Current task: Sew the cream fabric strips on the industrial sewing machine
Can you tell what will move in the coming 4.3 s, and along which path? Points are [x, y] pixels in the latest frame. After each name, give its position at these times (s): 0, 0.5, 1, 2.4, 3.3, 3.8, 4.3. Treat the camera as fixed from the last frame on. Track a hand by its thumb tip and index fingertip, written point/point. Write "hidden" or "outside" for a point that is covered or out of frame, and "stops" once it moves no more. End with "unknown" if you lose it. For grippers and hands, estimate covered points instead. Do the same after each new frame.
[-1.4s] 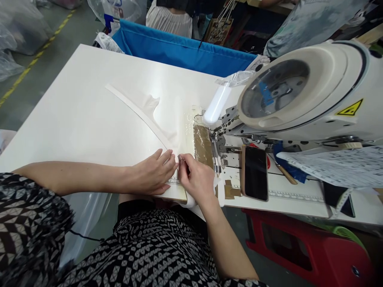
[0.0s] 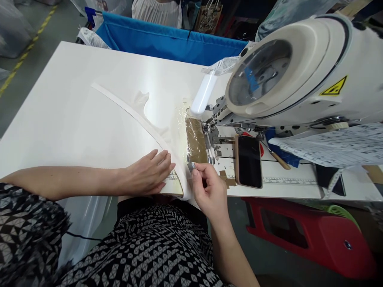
small flat metal tool: [191, 167] [180, 163] [189, 174] [203, 183] [181, 164] [186, 169] [184, 169]
left hand: [165, 182]/[173, 164] [167, 186]/[177, 170] [168, 185]/[177, 170] [169, 183]/[178, 169] [168, 182]/[177, 167] [170, 187]/[180, 174] [170, 188]/[181, 175]
right hand: [192, 170]/[189, 169] [184, 167]/[179, 164] [193, 177]/[188, 176] [205, 187]/[201, 184] [186, 168]/[180, 167] [190, 173]/[185, 170] [189, 174]/[184, 173]

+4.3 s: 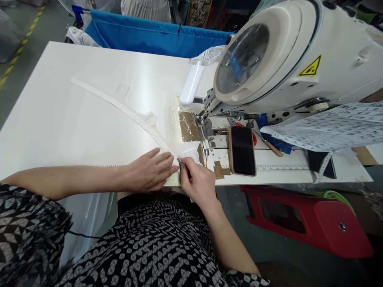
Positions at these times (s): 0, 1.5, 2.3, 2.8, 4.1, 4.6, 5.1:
small flat metal tool: [180, 161] [192, 163] [183, 164] [186, 166] [200, 174] [185, 160] [186, 163]
left hand: [166, 181]/[177, 167] [167, 175]/[173, 161] [168, 179]/[178, 166] [170, 181]/[181, 169] [174, 186]/[183, 169] stops
right hand: [185, 166]/[179, 165] [194, 167]/[191, 166] [188, 167]/[183, 168] [190, 170]/[185, 168] [203, 180]/[199, 173] [190, 162]/[184, 159] [191, 168]/[186, 168]

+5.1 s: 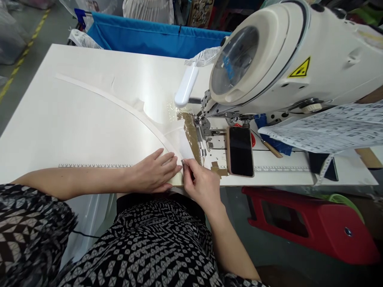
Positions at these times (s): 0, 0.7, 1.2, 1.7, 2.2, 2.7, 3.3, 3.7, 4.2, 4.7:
cream fabric piece with curved band: [142, 118] [143, 118] [145, 118] [144, 118] [145, 119] [145, 114] [144, 113] [146, 114] [150, 122] [164, 147]
small flat metal tool: [183, 163] [185, 166] [198, 174] [191, 173] [194, 182] [189, 169] [193, 177] [202, 177] [271, 126] hidden
left hand: [172, 186]/[179, 167] [173, 190]/[184, 173] [174, 188]/[183, 173] [173, 193]/[187, 178] [174, 190]/[185, 176] [174, 188]/[184, 173] [175, 187]/[183, 172] [177, 178]/[183, 169] [175, 174]/[178, 174] [185, 210]/[199, 208]
right hand: [188, 168]/[183, 167] [190, 169]/[185, 166] [203, 179]/[199, 175] [195, 177]/[190, 174] [199, 186]/[192, 182] [195, 174]/[189, 170] [198, 180]/[193, 178] [211, 182]/[206, 180] [275, 131]/[270, 129] [210, 202]/[206, 185]

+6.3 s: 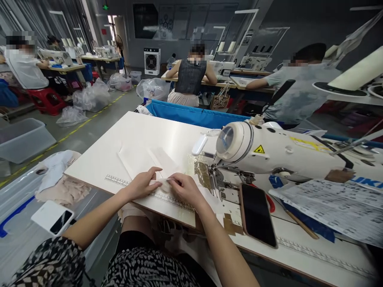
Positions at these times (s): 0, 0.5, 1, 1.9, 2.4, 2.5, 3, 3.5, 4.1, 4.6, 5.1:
cream fabric piece with curved band: [157, 169] [130, 160] [122, 163] [120, 161] [150, 133] [148, 133] [145, 140] stops
narrow white strip: hidden hidden hidden hidden [31, 198] [26, 203] [117, 237] outside [286, 282] hidden hidden
left hand: [161, 182]/[162, 171] [81, 151]/[81, 153] [79, 151]/[80, 157] [96, 170]/[94, 174] [8, 182]/[10, 195] [21, 187]/[21, 201] [121, 230]/[113, 244] outside [204, 267]/[198, 255] [211, 263]/[201, 264] [224, 269]/[213, 272]
right hand: [168, 180]/[167, 184] [165, 156]/[164, 161] [133, 140]/[141, 152] [110, 168]/[115, 172] [145, 120]/[146, 126] [141, 121]/[143, 128] [158, 184]/[153, 184] outside [281, 263]/[276, 263] [252, 252]/[248, 256] outside

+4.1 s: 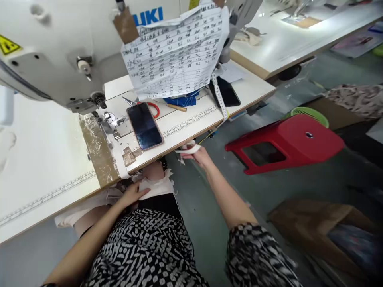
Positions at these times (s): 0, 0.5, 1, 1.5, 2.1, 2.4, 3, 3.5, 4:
left hand: [149, 189]/[147, 185] [150, 184]/[149, 189] [151, 182]/[153, 187] [146, 184]/[144, 194] [143, 181]/[146, 188] [145, 183]/[147, 190] [145, 180]/[148, 187] [145, 180]/[147, 188] [146, 181]/[146, 190]
right hand: [185, 142]/[184, 144] [170, 151]/[170, 156] [157, 191]/[157, 196] [155, 189]/[159, 195] [153, 192]/[156, 196] [150, 192]/[153, 199] [156, 190]/[159, 197] [152, 192]/[155, 194] [150, 191]/[153, 193]

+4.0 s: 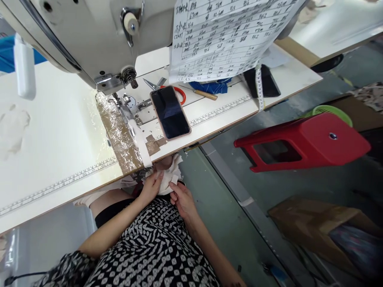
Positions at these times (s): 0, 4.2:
cream fabric strips bunch: [169, 177] [218, 212]
left hand: [164, 172]/[162, 180] [184, 194]/[168, 201]
right hand: [169, 182]/[170, 185] [358, 232]/[334, 240]

